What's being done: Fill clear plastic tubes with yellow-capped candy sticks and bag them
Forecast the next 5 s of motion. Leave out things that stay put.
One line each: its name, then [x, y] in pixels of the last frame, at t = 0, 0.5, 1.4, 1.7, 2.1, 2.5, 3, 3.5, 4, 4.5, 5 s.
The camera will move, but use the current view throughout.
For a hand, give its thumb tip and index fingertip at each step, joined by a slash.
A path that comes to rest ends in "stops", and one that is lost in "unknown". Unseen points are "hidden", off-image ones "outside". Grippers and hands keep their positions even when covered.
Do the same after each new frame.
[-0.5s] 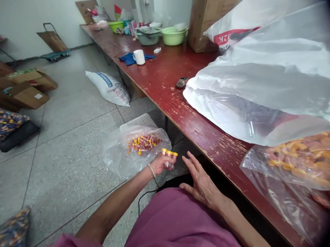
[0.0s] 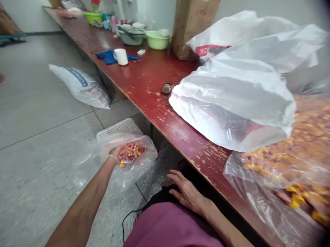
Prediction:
bundle of yellow-capped candy sticks: [125, 155] [132, 155] hidden hidden hidden hidden hidden hidden hidden hidden hidden
clear plastic tubes: hidden hidden hidden hidden hidden hidden [201, 112] [207, 118] [212, 129] [205, 126] [211, 129]
left hand: [131, 143]/[132, 145] [141, 158]/[140, 151] [194, 113]/[202, 116] [197, 120]/[199, 113] [189, 121]/[199, 109] [187, 120]/[195, 116] [194, 116]/[199, 114] [205, 122]/[207, 118] [220, 140]/[220, 127] [215, 134]/[213, 124] [218, 138]/[216, 128]
right hand: [174, 191]/[167, 176] [222, 135]/[220, 128] [233, 141]/[235, 130] [232, 141]/[231, 131] [231, 141]/[230, 132] [227, 138]/[227, 131] [208, 115]/[205, 110] [214, 118]/[214, 112] [214, 132]/[216, 121] [238, 124]/[232, 120] [224, 134]/[223, 131]

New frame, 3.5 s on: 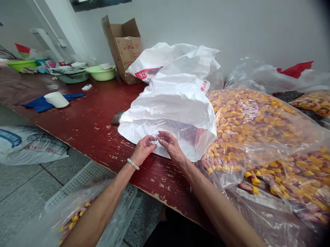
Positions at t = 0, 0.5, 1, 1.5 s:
clear plastic tubes: [155, 141] [159, 152] [154, 151] [158, 154]
left hand: [155, 145]/[156, 140] [168, 161]/[166, 147] [164, 156]/[161, 145] [167, 160]/[163, 149]
right hand: [158, 139]/[158, 132] [159, 157]/[161, 141] [185, 133]/[180, 131] [168, 155]/[169, 151]

